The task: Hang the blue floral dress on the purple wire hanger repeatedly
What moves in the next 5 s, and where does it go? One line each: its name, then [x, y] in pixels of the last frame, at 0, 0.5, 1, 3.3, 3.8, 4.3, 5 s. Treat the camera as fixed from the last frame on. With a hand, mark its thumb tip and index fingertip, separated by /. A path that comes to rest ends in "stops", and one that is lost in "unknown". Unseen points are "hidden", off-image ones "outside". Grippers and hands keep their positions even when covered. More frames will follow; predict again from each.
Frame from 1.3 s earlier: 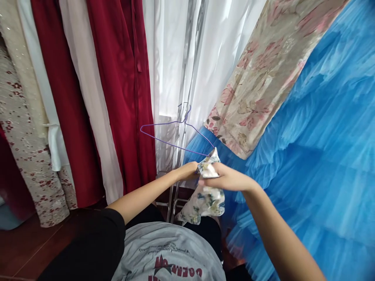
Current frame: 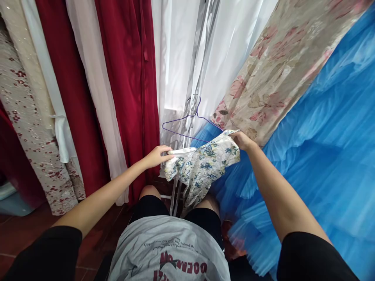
blue floral dress: [201, 167] [197, 159] [190, 158] hidden hidden [179, 160] [185, 168]
left hand: [176, 157]/[173, 157] [163, 150]/[164, 147] [156, 136]/[154, 125] unknown
right hand: [226, 134]/[224, 134] [214, 126]/[213, 124] [211, 129]/[211, 126] [208, 220]/[194, 218] [192, 173]/[189, 176] [183, 160]/[184, 166] [191, 170]/[194, 178]

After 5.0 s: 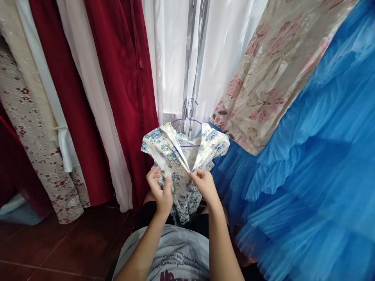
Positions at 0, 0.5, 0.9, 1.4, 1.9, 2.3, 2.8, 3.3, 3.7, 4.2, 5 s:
blue floral dress: [184, 172] [189, 173] [185, 166] [188, 164] [189, 166] [189, 170] [187, 163] [184, 165] [183, 166] [182, 165] [190, 170]
left hand: [168, 176]/[161, 166] [190, 178]/[194, 179] [181, 168]/[183, 166] [184, 170]/[184, 168] [201, 177]/[203, 181] [194, 156]/[192, 150] [189, 119]/[186, 112] [189, 126]/[189, 123] [184, 132]/[187, 129] [184, 127]/[186, 130] [160, 153]/[159, 154]
right hand: [190, 173]/[194, 181] [191, 185]/[193, 184] [187, 176]/[186, 175] [187, 186]/[186, 187] [196, 181]/[204, 187] [192, 178]/[197, 186] [190, 180]/[195, 187] [189, 159]/[189, 167] [184, 128]/[185, 138] [186, 130]/[187, 135] [199, 161]/[201, 165]

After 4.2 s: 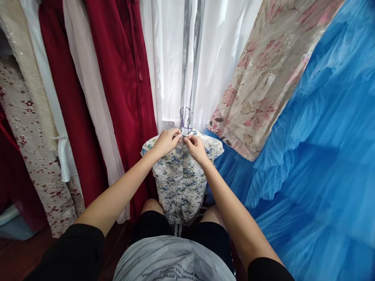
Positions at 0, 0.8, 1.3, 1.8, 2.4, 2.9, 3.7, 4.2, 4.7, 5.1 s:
blue floral dress: [181, 173] [189, 177] [193, 201] [209, 201] [185, 176] [179, 171] [186, 169] [127, 199] [189, 171] [189, 178]
purple wire hanger: [183, 127] [183, 127] [183, 127] [183, 127] [183, 127] [183, 127] [177, 125] [148, 152] [200, 127] [185, 140]
left hand: [182, 135]/[184, 138] [159, 161]/[158, 162] [197, 162]/[197, 165] [199, 199]/[196, 194] [164, 162]/[162, 167] [146, 147]/[149, 146] [164, 129]/[156, 134] [175, 119]/[174, 137] [157, 143]/[167, 144] [173, 182]/[169, 174]
right hand: [184, 138]/[185, 143] [197, 168]/[200, 172] [199, 194]/[198, 188] [214, 166]/[213, 169] [202, 138]/[204, 138] [202, 137]/[204, 135] [205, 122]/[213, 127] [183, 151]/[183, 149] [223, 139]/[227, 144] [223, 144]/[228, 142]

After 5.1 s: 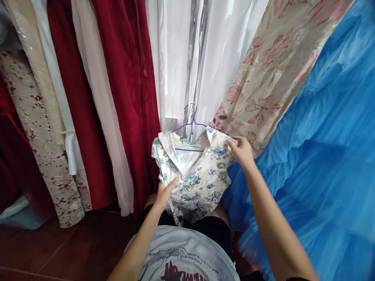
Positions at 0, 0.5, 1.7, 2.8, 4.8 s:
blue floral dress: [192, 173] [188, 170] [186, 175] [188, 169] [202, 185]
left hand: [176, 177]/[172, 169] [183, 184]/[176, 173] [156, 180]/[146, 177] [187, 156]/[189, 149] [198, 165]/[199, 167]
right hand: [227, 140]/[231, 139] [186, 180]/[186, 190] [199, 184]/[197, 188] [198, 133]/[199, 135] [197, 174]/[189, 179]

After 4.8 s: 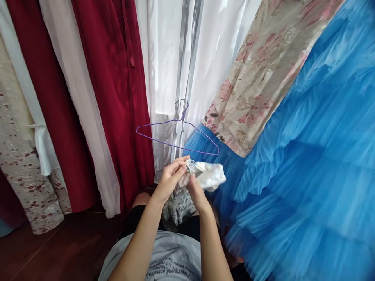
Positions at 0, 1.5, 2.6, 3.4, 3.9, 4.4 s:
blue floral dress: [190, 187] [180, 190] [168, 176] [178, 178] [181, 174] [176, 172]
left hand: [186, 166]/[188, 168] [154, 183]/[150, 181] [151, 134]/[148, 137] [157, 126]/[154, 134] [155, 126]/[155, 127] [154, 126]/[150, 131]
right hand: [186, 175]/[178, 181] [202, 172]/[200, 168] [192, 153]/[190, 155] [210, 147]/[225, 135] [216, 145]/[214, 150] unknown

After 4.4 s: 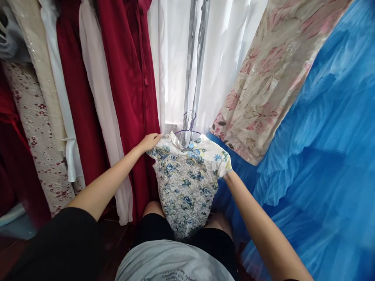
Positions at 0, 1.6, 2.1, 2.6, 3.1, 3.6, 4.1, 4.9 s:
blue floral dress: [186, 180] hidden hidden [177, 178] [192, 178] [187, 176] [189, 179] [181, 170]
purple wire hanger: [190, 137] hidden hidden [183, 141] stops

